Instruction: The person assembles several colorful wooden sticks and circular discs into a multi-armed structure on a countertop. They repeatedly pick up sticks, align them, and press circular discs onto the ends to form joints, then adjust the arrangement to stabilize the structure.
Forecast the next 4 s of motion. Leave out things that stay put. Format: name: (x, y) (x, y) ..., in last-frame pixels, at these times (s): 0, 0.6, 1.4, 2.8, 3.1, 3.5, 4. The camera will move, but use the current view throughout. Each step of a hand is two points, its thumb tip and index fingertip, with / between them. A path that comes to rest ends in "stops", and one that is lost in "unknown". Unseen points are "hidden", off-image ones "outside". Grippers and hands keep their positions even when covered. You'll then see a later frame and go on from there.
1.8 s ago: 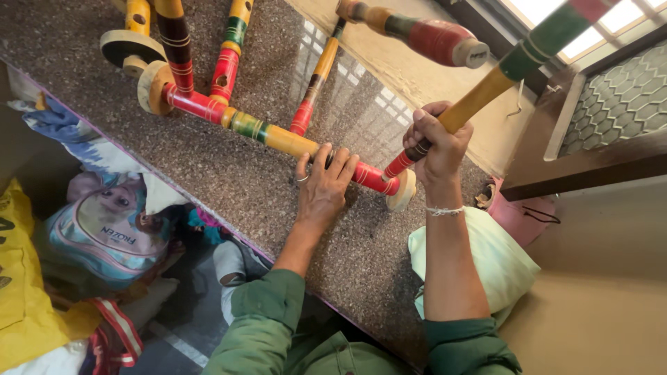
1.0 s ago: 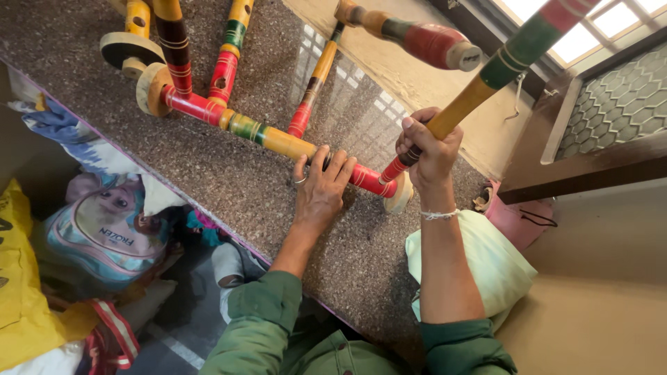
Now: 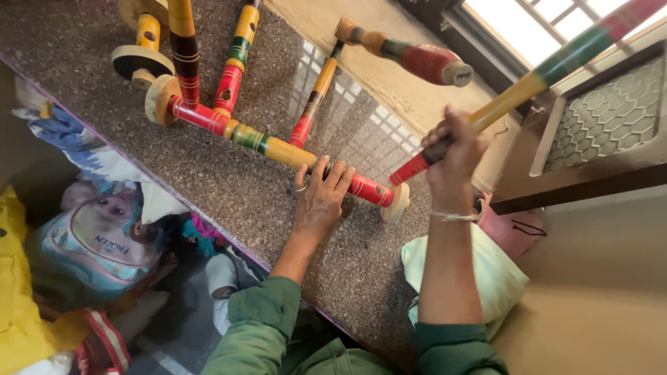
long wooden stick with red, yellow and green bands: (526, 89) (519, 84) (551, 81) (469, 88) (472, 93) (479, 108) (481, 98)
left hand: (336, 189)/(350, 169) (339, 192)/(352, 172) (336, 190)/(350, 170) (332, 186)/(346, 168) (332, 187)/(346, 168) (333, 187)/(345, 167) (355, 178)/(355, 176)
right hand: (450, 107)/(451, 116) (550, 80)/(500, 86) (512, 100)/(487, 108) (417, 120)/(421, 129) (416, 124)/(422, 131) (426, 136)/(421, 138) (418, 146)/(417, 143)

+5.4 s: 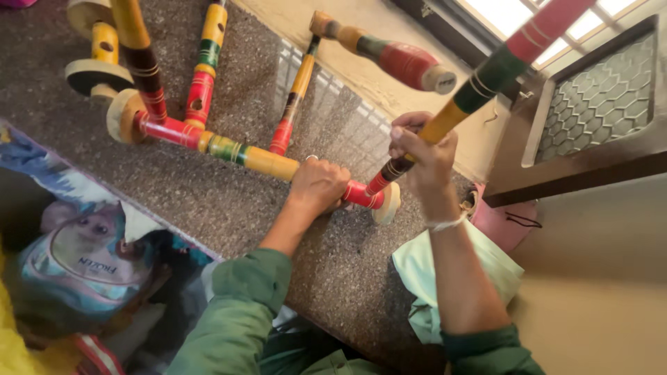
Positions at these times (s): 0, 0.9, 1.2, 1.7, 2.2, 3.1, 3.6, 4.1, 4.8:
long wooden stick with red, yellow and green bands: (462, 105) (463, 107) (469, 109) (456, 124) (473, 113) (477, 110) (479, 107) (499, 108) (525, 126)
left hand: (340, 191)/(337, 183) (339, 188)/(337, 182) (340, 185)/(339, 182) (340, 185)/(337, 182) (344, 192)/(340, 182) (342, 194)/(345, 182) (348, 183)/(349, 183) (345, 183)/(345, 180) (350, 177)/(348, 178)
right hand: (400, 132)/(398, 122) (407, 134)/(402, 124) (417, 133)/(412, 128) (404, 137)/(403, 132) (420, 126)/(418, 120) (447, 125)/(501, 84) (387, 190)/(387, 188) (391, 180)/(401, 177) (387, 196)/(414, 183)

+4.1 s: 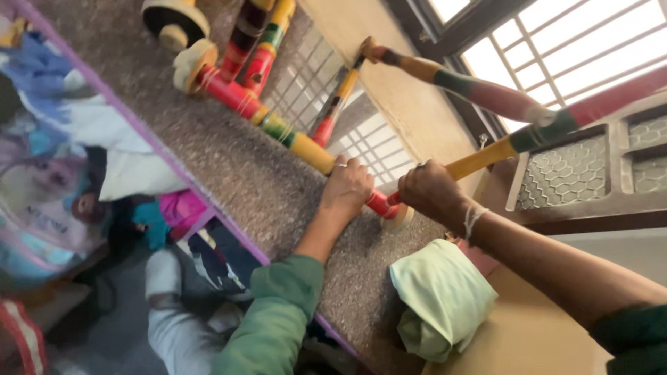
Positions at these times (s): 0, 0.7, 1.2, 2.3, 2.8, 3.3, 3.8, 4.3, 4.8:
long wooden stick with red, yellow and green bands: (513, 145) (526, 163) (529, 165) (524, 150) (522, 158) (521, 146) (518, 153) (525, 152) (516, 153)
right hand: (408, 189)/(418, 187) (400, 203)/(425, 195) (416, 202)/(421, 205) (412, 196)/(422, 197) (400, 195)/(419, 195) (397, 205)/(416, 202) (415, 190)/(428, 187) (422, 198)/(428, 199) (415, 191)/(427, 190)

